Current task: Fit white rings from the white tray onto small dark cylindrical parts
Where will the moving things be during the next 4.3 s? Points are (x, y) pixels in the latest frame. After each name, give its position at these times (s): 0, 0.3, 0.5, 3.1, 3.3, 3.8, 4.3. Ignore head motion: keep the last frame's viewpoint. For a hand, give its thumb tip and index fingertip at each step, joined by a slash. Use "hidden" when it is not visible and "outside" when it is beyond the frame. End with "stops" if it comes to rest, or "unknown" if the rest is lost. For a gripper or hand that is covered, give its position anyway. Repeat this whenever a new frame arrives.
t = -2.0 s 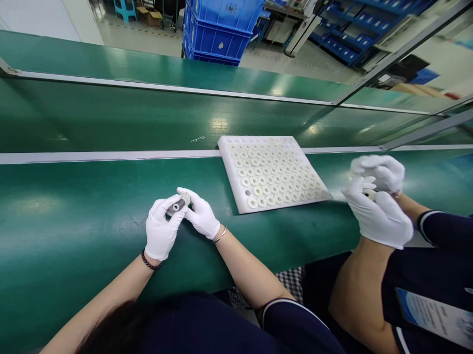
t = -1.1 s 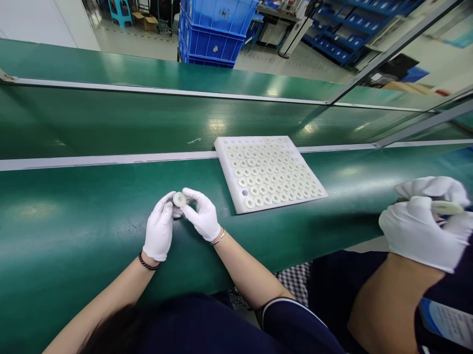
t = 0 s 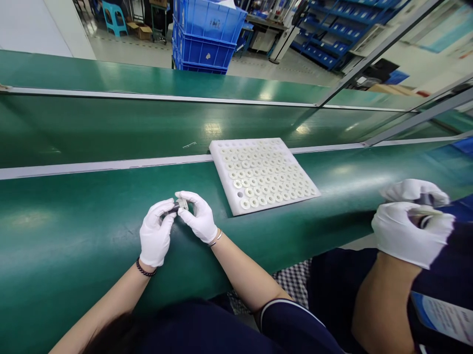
dark cylindrical part with white ring: (177, 206) (175, 207) (174, 207) (170, 218) (169, 221) (175, 219) (175, 215)
right hand: (179, 211)/(179, 195) (178, 212)/(178, 194) (179, 210)/(176, 192) (174, 206)/(174, 216) (170, 209)/(171, 215) (168, 218)/(173, 220) (186, 198)/(176, 216)

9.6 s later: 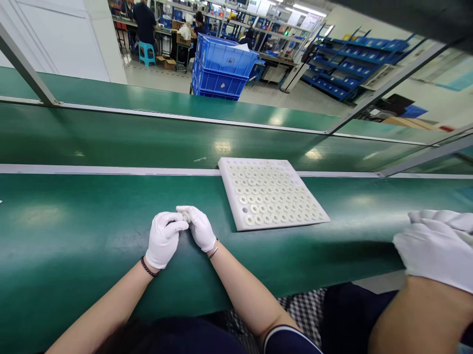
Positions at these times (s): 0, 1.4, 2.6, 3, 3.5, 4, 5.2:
dark cylindrical part with white ring: (183, 217) (179, 215) (181, 212) (179, 213) (180, 213) (178, 215) (253, 209)
left hand: (183, 222)/(189, 227) (176, 218)/(176, 209) (173, 211)/(174, 203) (169, 211)/(172, 205) (171, 214)/(164, 198) (177, 215)/(172, 203) (179, 214)/(182, 208)
right hand: (190, 209)/(177, 209) (178, 225)/(178, 204) (178, 221)/(181, 202) (176, 223)/(179, 203) (186, 212)/(181, 201) (175, 221)/(176, 207) (243, 208)/(247, 202)

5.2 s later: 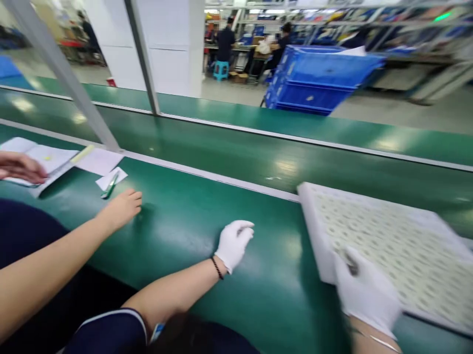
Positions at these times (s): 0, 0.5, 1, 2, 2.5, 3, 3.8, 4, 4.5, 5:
dark cylindrical part with white ring: hidden hidden hidden (231, 259) (267, 254) (259, 248) (248, 245) (248, 245) (255, 250) (260, 251)

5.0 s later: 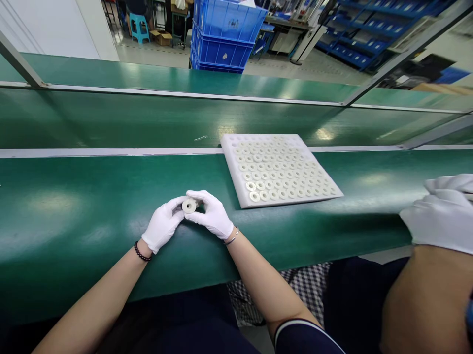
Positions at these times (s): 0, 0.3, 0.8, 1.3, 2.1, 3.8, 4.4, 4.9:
left hand: (187, 210)/(191, 197) (183, 208)/(189, 199) (180, 206)/(184, 198) (182, 209)/(180, 192) (189, 212)/(185, 197) unknown
right hand: (185, 216)/(186, 194) (185, 217)/(185, 193) (186, 214)/(185, 193) (186, 213)/(184, 194) (187, 208)/(185, 191) stops

